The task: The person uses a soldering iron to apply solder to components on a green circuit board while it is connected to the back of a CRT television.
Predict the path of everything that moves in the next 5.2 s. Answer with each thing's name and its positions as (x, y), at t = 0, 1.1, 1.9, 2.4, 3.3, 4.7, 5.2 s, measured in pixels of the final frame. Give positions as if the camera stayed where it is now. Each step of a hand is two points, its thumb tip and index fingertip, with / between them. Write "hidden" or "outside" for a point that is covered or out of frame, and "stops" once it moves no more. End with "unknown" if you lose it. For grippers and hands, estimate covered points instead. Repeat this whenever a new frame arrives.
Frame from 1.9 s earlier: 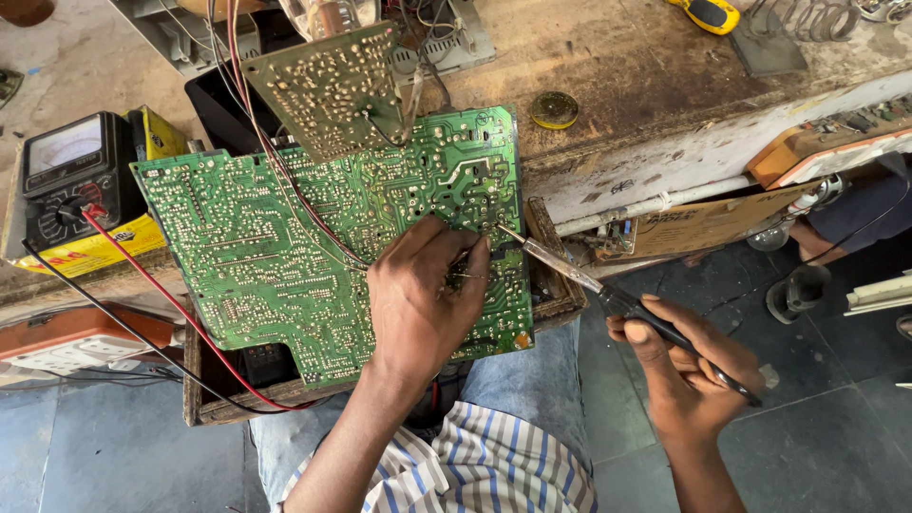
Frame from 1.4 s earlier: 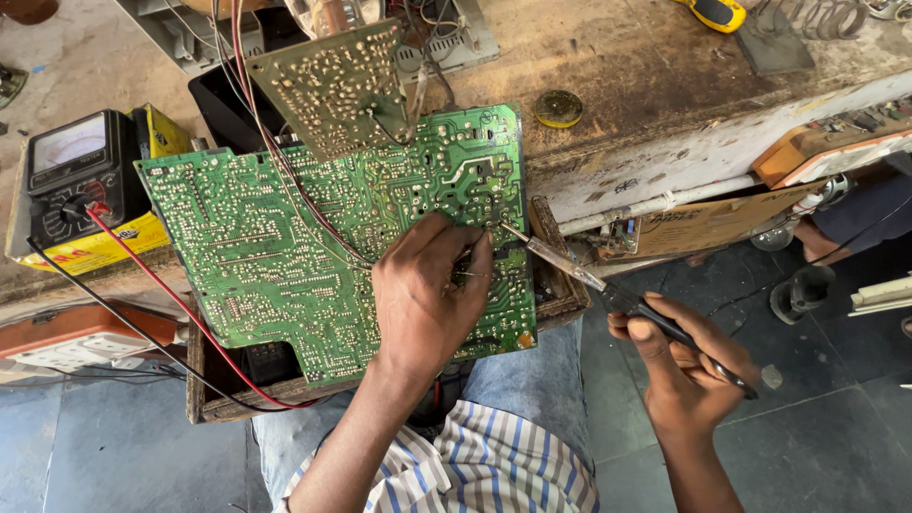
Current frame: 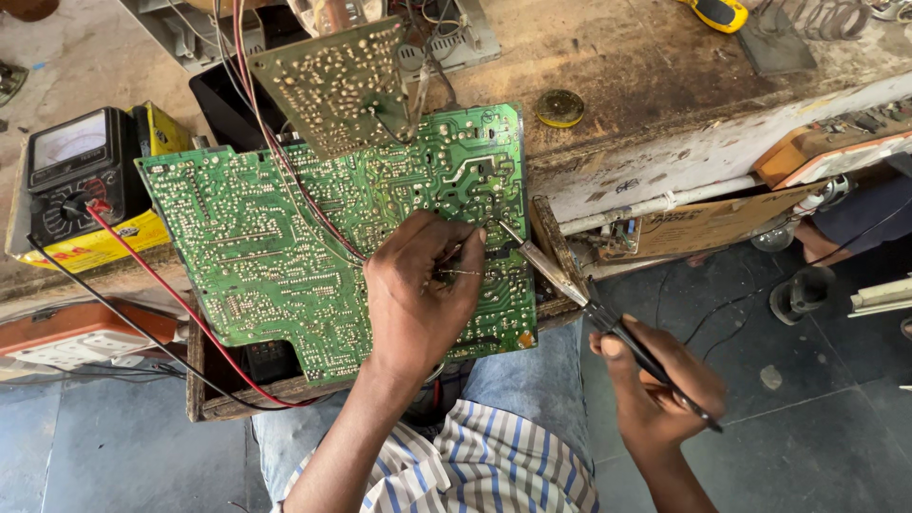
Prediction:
black-handled soldering iron: (598, 315) (586, 327) (598, 312) (604, 307) (612, 298) (619, 286) (616, 285)
right hand: (611, 341)/(625, 318) (593, 355)/(611, 332) (608, 337)/(619, 308) (613, 332)/(628, 302) (626, 318)/(641, 293) (646, 314)/(653, 292) (641, 310)/(647, 289)

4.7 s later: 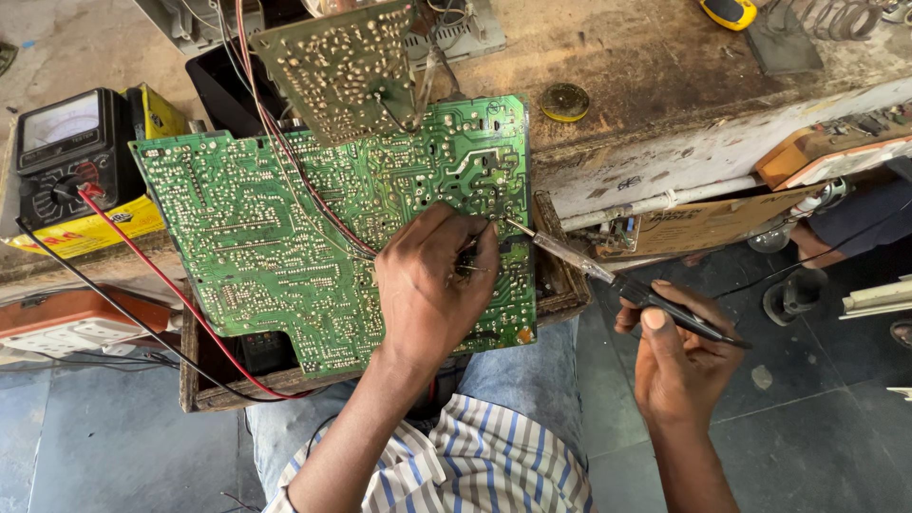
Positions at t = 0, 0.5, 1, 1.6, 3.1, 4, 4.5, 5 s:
black-handled soldering iron: (624, 285) (621, 283) (631, 284) (624, 279) (619, 287) (610, 292) (612, 289) (675, 266)
right hand: (651, 314)/(658, 291) (645, 309)/(652, 288) (659, 309)/(663, 288) (652, 302)/(654, 283) (641, 312)/(650, 295) (630, 319)/(643, 299) (634, 311)/(643, 292) (705, 289)/(704, 276)

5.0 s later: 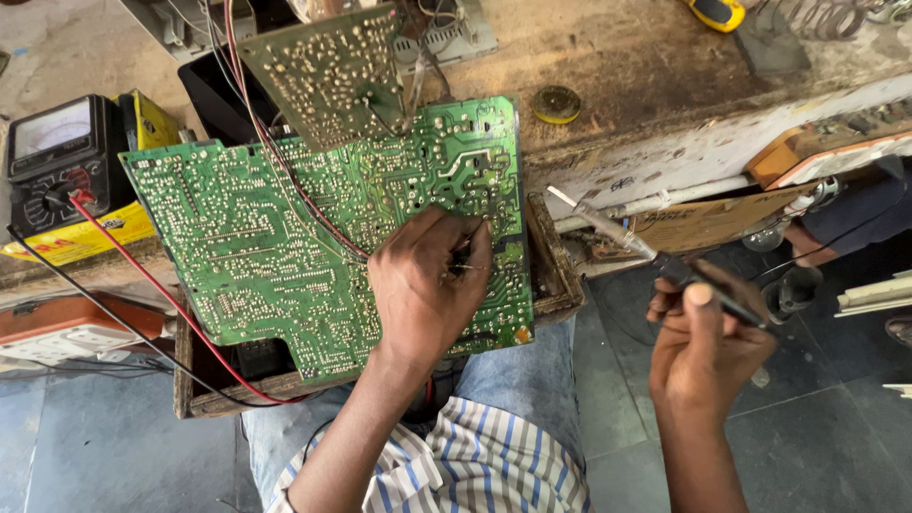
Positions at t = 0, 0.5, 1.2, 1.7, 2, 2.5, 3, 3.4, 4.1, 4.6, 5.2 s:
black-handled soldering iron: (667, 265) (653, 140) (659, 133) (815, 164) (825, 206) (804, 251) (777, 279) (757, 292) (632, 289) (621, 288) (613, 299)
left hand: (481, 229)/(475, 230) (478, 236)/(474, 232) (474, 238)/(470, 229) (471, 239)/(467, 230) (470, 278)/(465, 239) (466, 286)/(462, 272) (484, 259)/(477, 253) (479, 253)/(472, 248) (484, 250)/(477, 245) stops
right hand: (697, 287)/(695, 275) (686, 144)/(685, 143) (689, 138)/(686, 135) (860, 178)/(840, 188) (869, 219)/(842, 221) (847, 271)/(826, 267) (816, 297)/(806, 290) (797, 315)/(783, 304) (672, 306)/(662, 292) (659, 304)/(652, 287) (643, 318)/(642, 297)

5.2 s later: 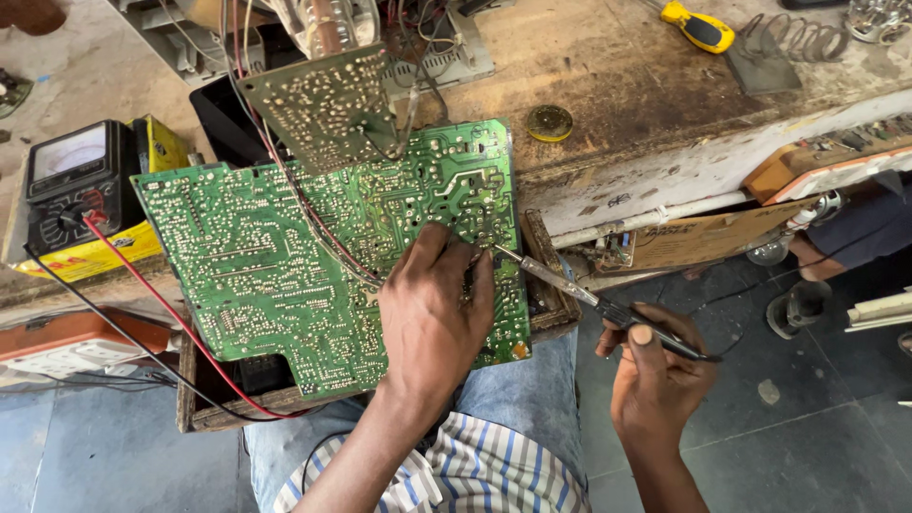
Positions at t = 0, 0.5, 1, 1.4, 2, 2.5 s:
right hand: (639, 328)/(639, 308) (637, 331)/(637, 311) (653, 325)/(646, 308) (638, 329)/(638, 309) (643, 328)/(641, 308) (659, 325)/(650, 309)

